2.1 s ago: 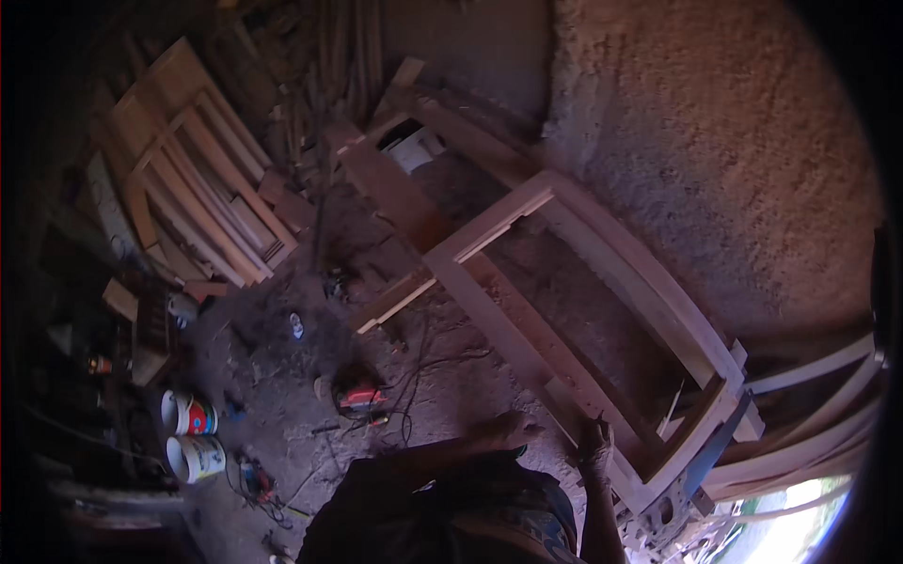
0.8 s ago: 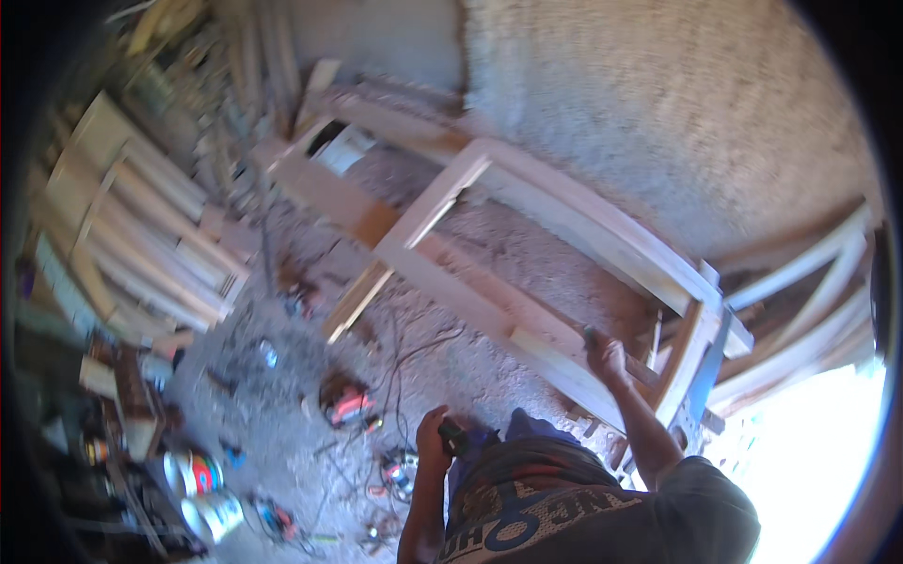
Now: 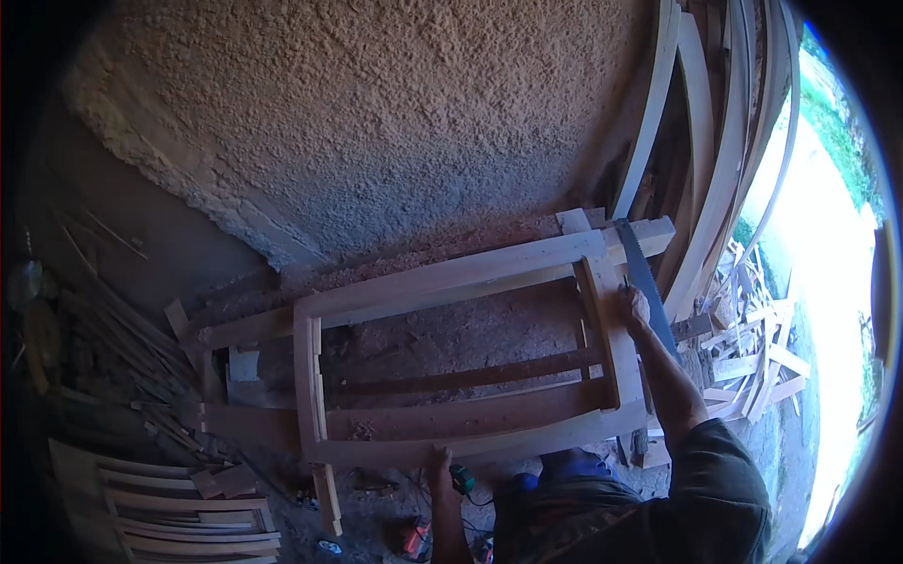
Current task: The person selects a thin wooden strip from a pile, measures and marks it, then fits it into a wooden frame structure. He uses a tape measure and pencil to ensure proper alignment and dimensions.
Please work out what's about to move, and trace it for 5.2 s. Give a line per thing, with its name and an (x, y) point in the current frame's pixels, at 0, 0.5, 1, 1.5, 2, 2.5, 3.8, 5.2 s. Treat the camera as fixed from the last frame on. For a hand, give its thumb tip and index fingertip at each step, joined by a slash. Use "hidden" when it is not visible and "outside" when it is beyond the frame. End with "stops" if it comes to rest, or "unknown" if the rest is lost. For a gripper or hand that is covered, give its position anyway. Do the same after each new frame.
light wooden frame: (473, 350) (476, 354) (519, 360) (771, 356) (789, 475) (774, 449) (731, 271) (733, 269)
green tape measure: (461, 479) (439, 487) (434, 496) (647, 461) (740, 446) (725, 426) (698, 337) (673, 442)
thin wooden strip: (529, 439) (523, 453) (620, 479) (704, 492) (766, 493) (769, 450) (698, 260) (632, 335)
pencil: (626, 283) (637, 284) (712, 344) hidden hidden hidden hidden hidden
left hand: (447, 450)/(447, 446) (428, 460)/(429, 459) (426, 468)/(422, 458) (678, 430)/(673, 394) (764, 423)/(761, 418) (740, 406)/(735, 409) (687, 301)/(690, 309) (657, 420)/(651, 413)
right hand: (620, 285)/(621, 296) (628, 284)/(622, 304) (708, 344)/(693, 357) unknown

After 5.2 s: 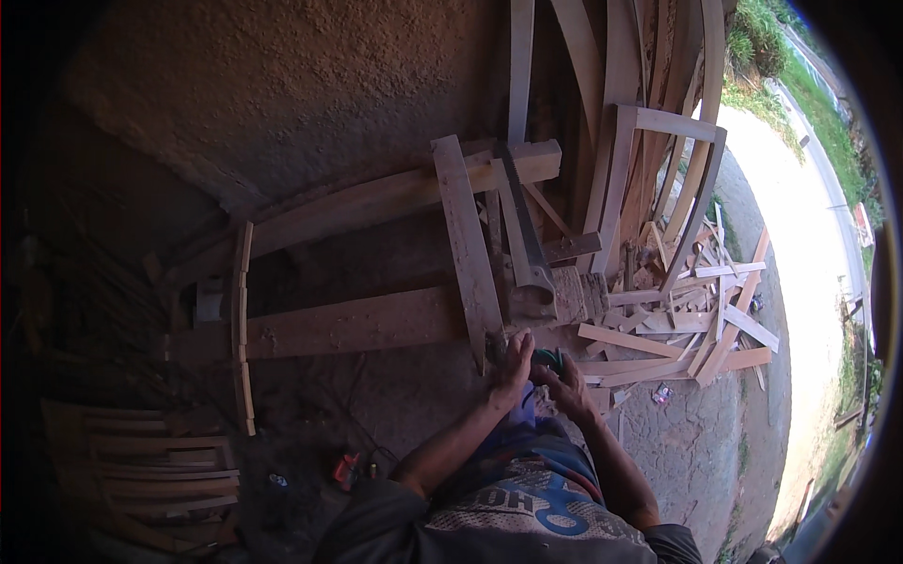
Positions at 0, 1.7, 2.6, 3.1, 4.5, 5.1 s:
left hand: (526, 337)/(528, 333) (453, 498)/(457, 493) (487, 464)/(486, 458) (531, 496)/(529, 489) outside outside
right hand: (544, 368)/(545, 360) (393, 390)/(404, 386) (371, 486)/(377, 479) (396, 520)/(399, 512) outside outside

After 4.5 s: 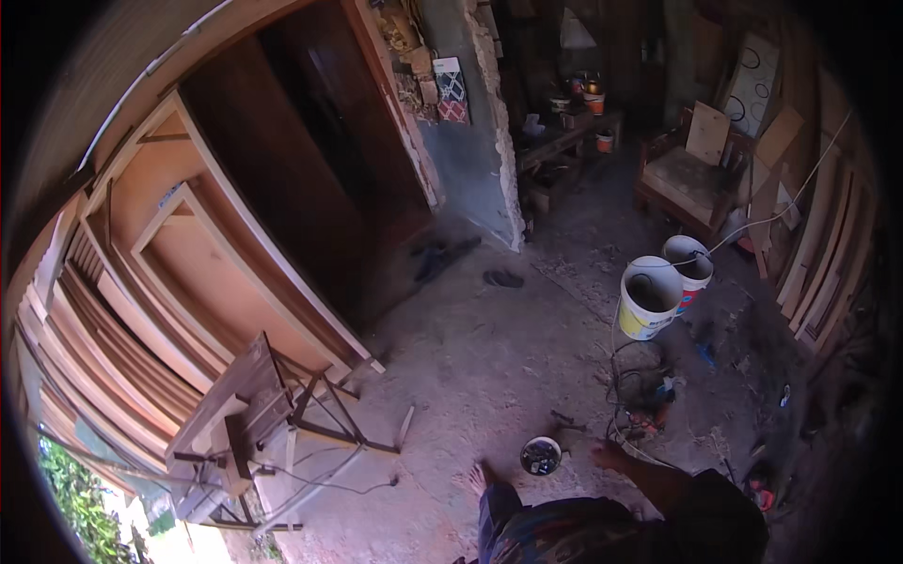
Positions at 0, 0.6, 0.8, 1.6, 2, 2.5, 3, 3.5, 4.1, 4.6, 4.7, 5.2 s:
left hand: (452, 546)/(469, 549) (480, 292)/(483, 304) (535, 261)/(535, 273) (549, 227)/(550, 231) (541, 215)/(542, 218) (553, 204)/(553, 210) (540, 132)/(539, 136) (513, 79)/(505, 85) (502, 68)/(494, 74) (499, 76)/(496, 80) (500, 76)/(497, 80) (507, 64)/(502, 67)
right hand: (592, 457)/(588, 456) (549, 434)/(550, 435) (554, 376)/(555, 378) (608, 306)/(604, 306) (641, 228)/(640, 230) (621, 166)/(619, 171) (596, 121)/(595, 126) (564, 76)/(562, 81) (550, 71)/(549, 76) (550, 75)/(550, 81) (551, 73)/(552, 79) (551, 62)/(547, 66)

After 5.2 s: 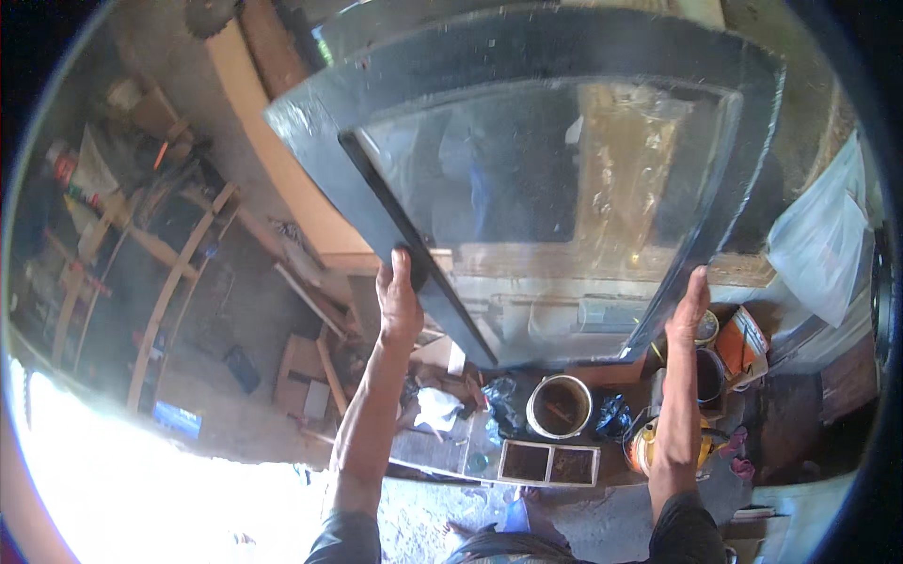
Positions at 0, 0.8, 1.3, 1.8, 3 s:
dark-framed glass window: (543, 211) (276, 315) (199, 497) outside (157, 556)
left hand: (397, 260)/(401, 248) (173, 491)/(193, 468) outside unknown
right hand: (702, 268)/(688, 262) (580, 211)/(594, 188) (278, 420)/(259, 396) (216, 486)/(205, 461) (118, 462)/(119, 458)

